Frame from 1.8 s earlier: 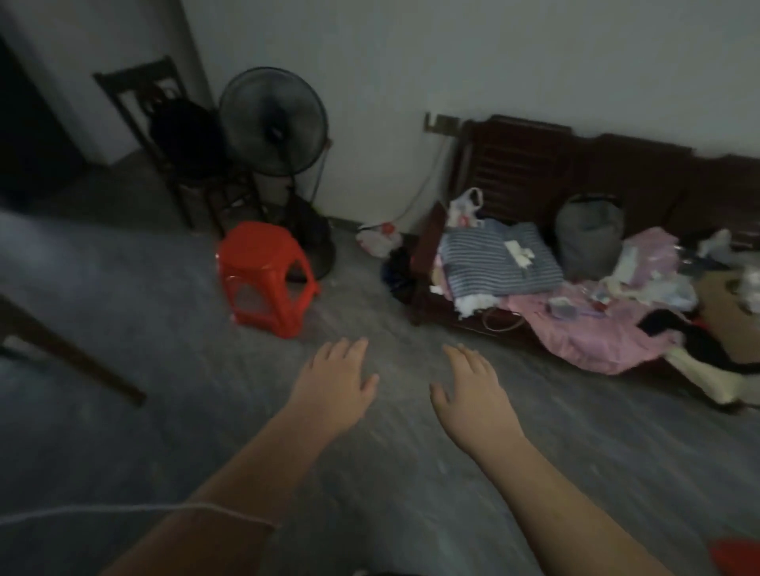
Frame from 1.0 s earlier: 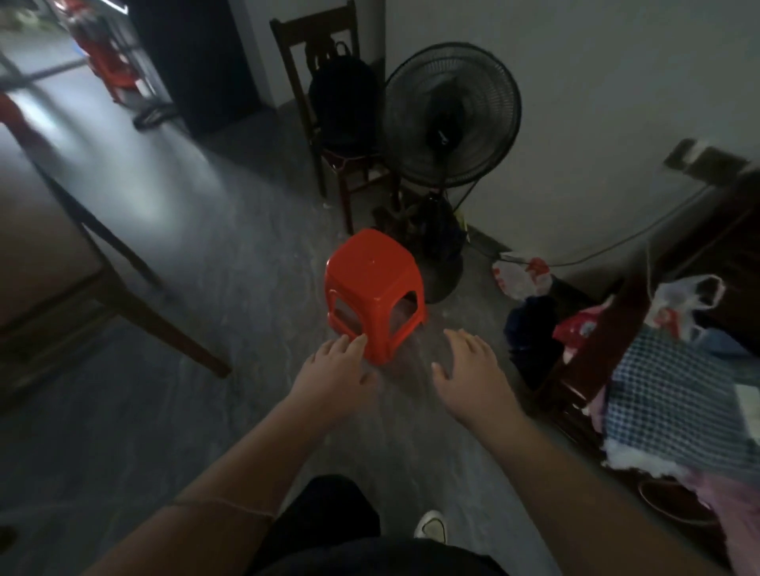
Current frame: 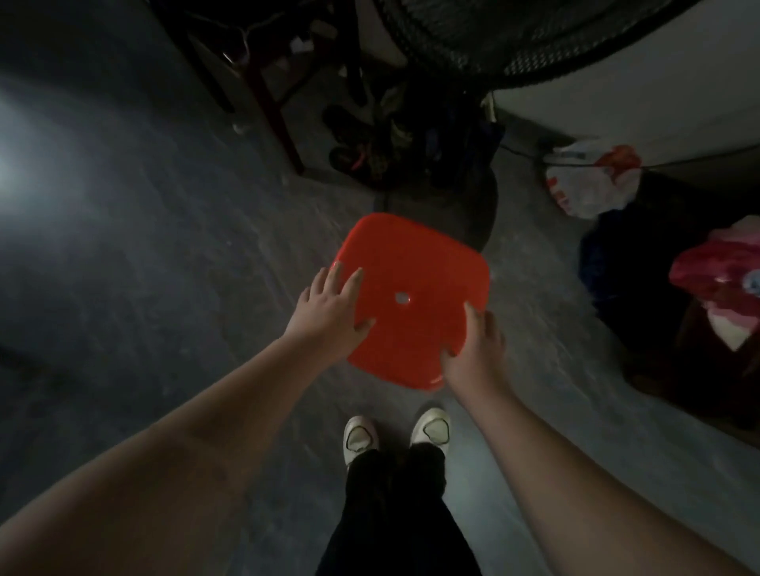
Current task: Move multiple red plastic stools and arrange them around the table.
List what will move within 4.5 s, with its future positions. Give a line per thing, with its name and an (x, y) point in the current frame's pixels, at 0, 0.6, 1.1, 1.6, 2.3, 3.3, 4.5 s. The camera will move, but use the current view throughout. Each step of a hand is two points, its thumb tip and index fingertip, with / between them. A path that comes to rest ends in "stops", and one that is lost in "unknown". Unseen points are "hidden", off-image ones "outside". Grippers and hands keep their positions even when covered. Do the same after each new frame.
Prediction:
plain red plastic stool: (406, 299) (411, 308) (556, 443) outside outside hidden hidden
left hand: (376, 316)/(358, 261) (386, 316)/(369, 249) outside/(609, 420) unknown
right hand: (439, 342)/(470, 296) (431, 335)/(482, 290) outside unknown

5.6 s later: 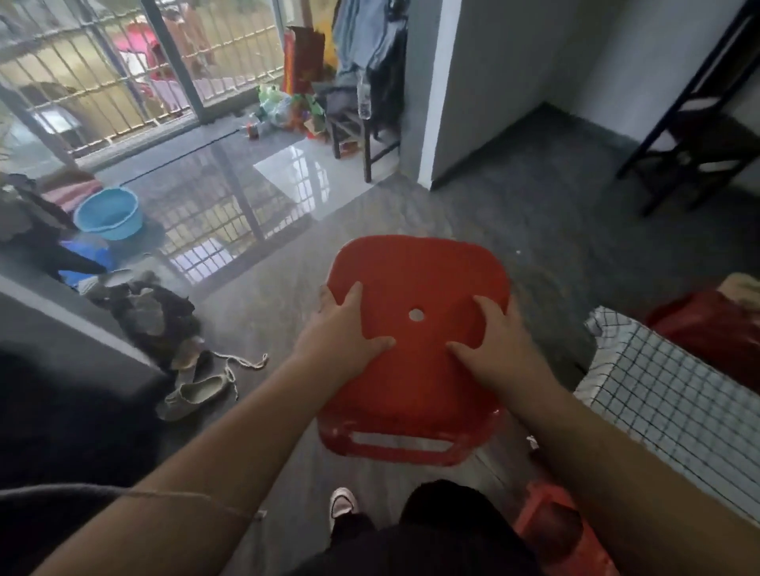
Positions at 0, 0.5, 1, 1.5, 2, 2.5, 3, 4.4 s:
plain red plastic stool: (414, 336) (531, 254) (624, 224) (647, 215) (594, 242) (535, 305) (525, 306) (469, 266)
left hand: (394, 339)/(355, 278) (517, 245)/(509, 195) (611, 214)/(620, 180) (638, 202)/(685, 194) (592, 229)/(639, 231) (533, 293)/(566, 298) (521, 294)/(552, 299) (467, 256)/(495, 259)
right hand: (446, 343)/(476, 295) (553, 266)/(598, 247) (639, 236)/(689, 237) (636, 222)/(682, 249) (580, 248)/(607, 277) (522, 307)/(536, 332) (508, 308)/(522, 330) (453, 268)/(463, 288)

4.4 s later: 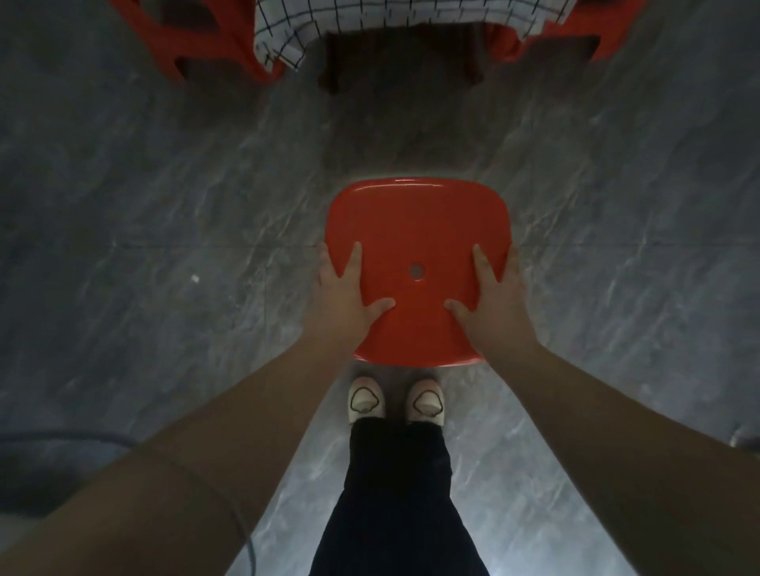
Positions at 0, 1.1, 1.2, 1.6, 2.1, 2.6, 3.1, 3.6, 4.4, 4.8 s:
plain red plastic stool: (417, 272) (407, 287) stops
left hand: (394, 296)/(352, 238) (346, 345)/(317, 290) (326, 384)/(300, 312) unknown
right hand: (447, 299)/(483, 242) (502, 351)/(514, 286) (534, 391)/(543, 294) unknown

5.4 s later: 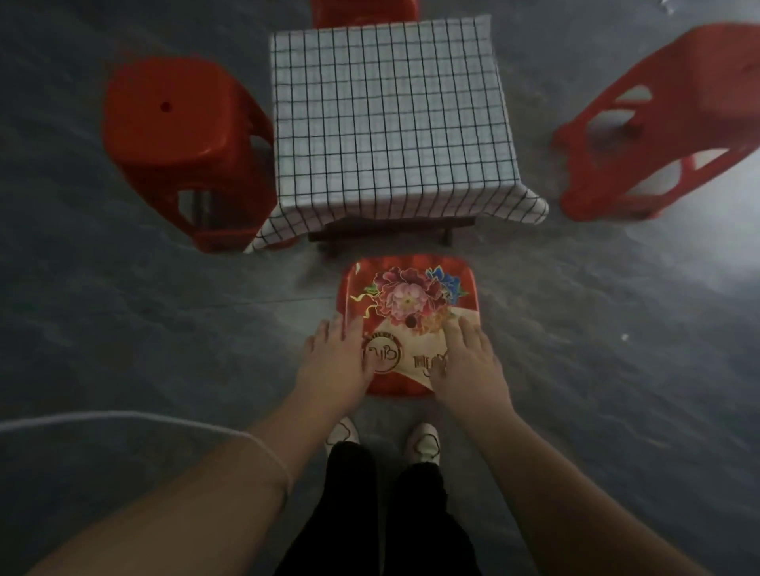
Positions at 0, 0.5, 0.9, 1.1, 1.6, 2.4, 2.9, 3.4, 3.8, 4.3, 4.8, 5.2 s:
red stool with floral seat: (408, 323) (409, 319) (411, 337) (411, 369) (418, 444) (425, 482) (411, 389) stops
left hand: (371, 349)/(359, 308) (393, 360)/(364, 317) (393, 387)/(363, 344) (392, 426)/(362, 380) (401, 521)/(369, 474) (406, 568)/(374, 517) outside outside outside outside outside outside
right hand: (434, 355)/(448, 313) (430, 357)/(455, 316) (430, 383)/(455, 342) (430, 421)/(456, 379) (443, 514)/(464, 467) (456, 560)/(472, 509) outside outside outside outside outside outside

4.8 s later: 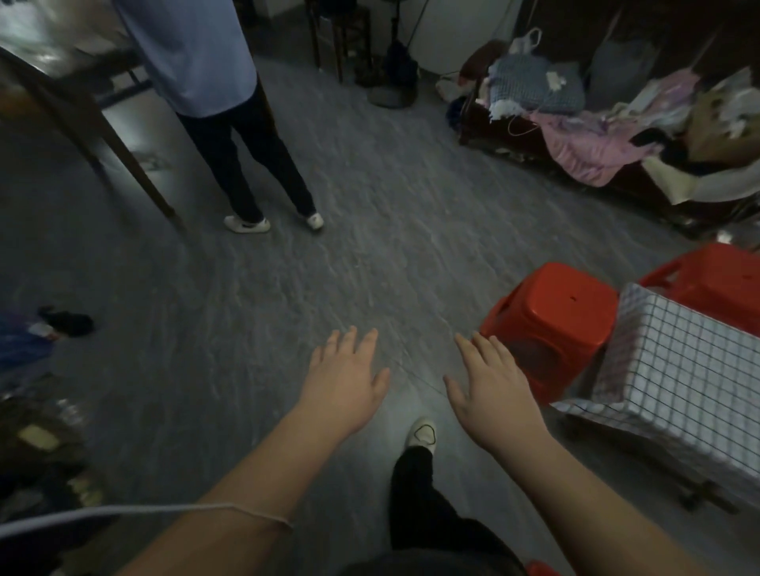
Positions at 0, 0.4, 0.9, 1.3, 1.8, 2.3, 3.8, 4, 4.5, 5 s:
plain red plastic stool: (556, 323) (556, 323) (556, 323) (556, 323) (556, 323) (556, 323) (498, 314) (483, 308) (465, 303) (471, 310)
left hand: (387, 365)/(370, 323) (416, 228)/(404, 203) (451, 144)/(453, 128) (509, 132)/(524, 122) (582, 160)/(605, 158) (609, 204)/(633, 215) (500, 254)/(530, 257) (486, 249)/(515, 251) (469, 242)/(498, 244) (489, 221)/(506, 226)
right hand: (447, 374)/(462, 331) (459, 230)/(470, 207) (485, 155)/(503, 145) (526, 154)/(552, 155) (592, 182)/(621, 193) (612, 219)/(630, 240) (497, 270)/(513, 293) (484, 263)/(499, 285) (466, 256)/(479, 277) (474, 246)/(483, 265)

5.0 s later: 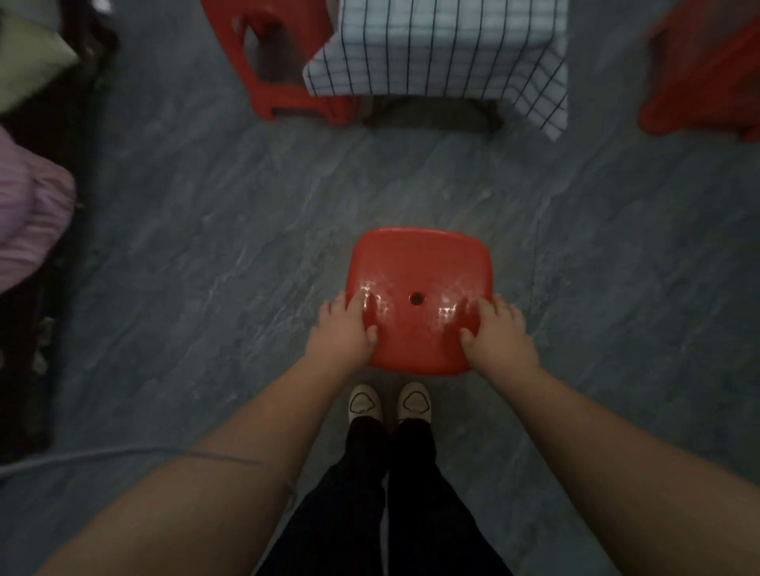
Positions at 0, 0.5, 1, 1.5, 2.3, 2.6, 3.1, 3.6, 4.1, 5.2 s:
plain red plastic stool: (279, 59) (279, 59) (279, 59) (279, 59) (279, 59) (279, 59) (279, 59) (279, 59) (302, 42) (219, 34)
left hand: (375, 325)/(356, 287) (259, 303)/(222, 210) outside outside outside outside outside outside outside outside
right hand: (462, 329)/(482, 295) (483, 329)/(518, 222) outside outside outside outside outside outside outside outside

